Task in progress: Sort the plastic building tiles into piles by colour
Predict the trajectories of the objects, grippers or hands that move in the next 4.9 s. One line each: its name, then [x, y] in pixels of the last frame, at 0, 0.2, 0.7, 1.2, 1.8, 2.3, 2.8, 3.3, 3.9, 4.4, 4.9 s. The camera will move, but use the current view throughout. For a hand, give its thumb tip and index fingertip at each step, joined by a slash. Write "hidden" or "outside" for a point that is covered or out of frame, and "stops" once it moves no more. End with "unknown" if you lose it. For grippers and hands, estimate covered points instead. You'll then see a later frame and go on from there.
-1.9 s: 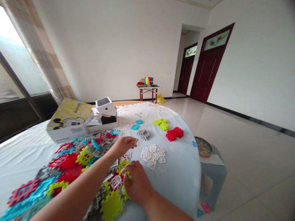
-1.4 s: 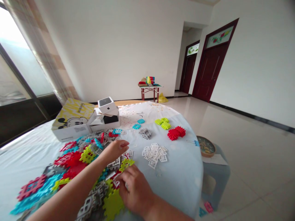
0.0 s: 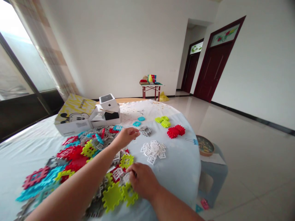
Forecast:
lime green window-frame tile: [127, 161] [127, 161] [127, 161] [127, 161] [127, 161] [127, 161] [127, 161] [127, 161] [127, 161] [128, 162] [130, 145]
white lattice window tile: hidden [122, 148] [121, 147] [120, 146] [154, 144] hidden hidden hidden hidden hidden hidden
white lattice window tile: hidden hidden hidden hidden hidden [114, 157] [110, 151] [145, 143] hidden hidden hidden
left hand: [140, 134]/[139, 134] [125, 140]/[124, 141] [125, 148]/[123, 148] [122, 143]/[118, 145] [144, 134]/[143, 134] [113, 155]/[113, 151] [111, 153]/[110, 154] [144, 143]/[141, 142] [121, 149]/[120, 149] [126, 159]/[126, 155] [129, 149]/[128, 143]
right hand: [132, 174]/[127, 173] [132, 174]/[126, 173] [132, 173]/[126, 173] [132, 173]/[125, 173] [132, 172]/[127, 172] [132, 172]/[126, 172] [135, 167]/[129, 165] [135, 168]/[129, 168] [136, 166]/[130, 164] stops

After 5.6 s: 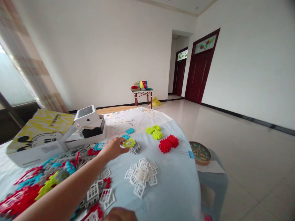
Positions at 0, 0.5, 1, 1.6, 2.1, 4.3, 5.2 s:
lime green window-frame tile: [129, 143] [150, 128] [150, 132] [150, 132] [150, 132] hidden hidden
lime green window-frame tile: hidden hidden hidden outside [93, 203] [150, 130] hidden
heap of mixed-colour plastic tiles: [48, 190] [48, 190] [48, 190] [48, 190] [48, 190] [48, 190] outside
left hand: [129, 148]/[126, 143] [150, 129]/[144, 125] [121, 141]/[120, 140] outside [98, 204]/[100, 201] [125, 136]/[122, 136] [51, 181]/[59, 176]

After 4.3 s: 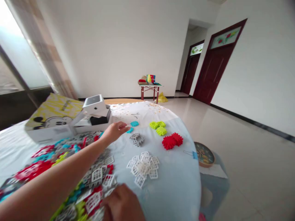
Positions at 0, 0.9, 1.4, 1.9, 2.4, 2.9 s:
heap of mixed-colour plastic tiles: [65, 175] [51, 203] [59, 194] [45, 203] [44, 208] [50, 198]
left hand: [130, 128]/[127, 127] [60, 161]/[67, 157] [44, 160]/[54, 156] [42, 164]/[53, 160] [38, 170]/[51, 164] [4, 173]/[16, 168]
right hand: [109, 211]/[103, 207] outside/[77, 211] [74, 218]/[88, 173] outside/[52, 213] outside [68, 204]/[69, 181]

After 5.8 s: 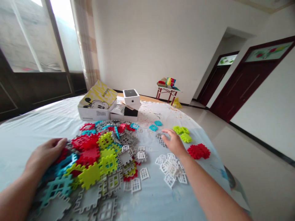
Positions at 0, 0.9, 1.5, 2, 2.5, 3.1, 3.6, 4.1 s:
grey plastic tile: hidden [137, 155] [157, 142] [156, 142] stops
white lattice window tile: [142, 155] [142, 155] [142, 155] [142, 155] [142, 155] [140, 155] [155, 149] hidden
right hand: [163, 136]/[161, 131] [137, 155]/[132, 152] [168, 136]/[166, 132] [157, 144]/[155, 141] [154, 144]/[153, 141] [140, 159]/[135, 156] [160, 149]/[156, 145] [151, 151]/[146, 147]

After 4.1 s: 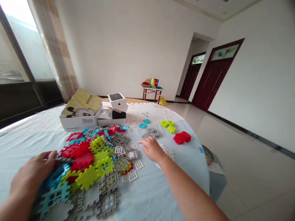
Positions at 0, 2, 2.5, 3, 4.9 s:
white lattice window tile: [139, 165] [139, 165] [157, 149] hidden hidden
right hand: [143, 145]/[138, 144] [138, 172]/[136, 162] [156, 144]/[155, 148] [137, 167]/[138, 161] [150, 153]/[147, 153]

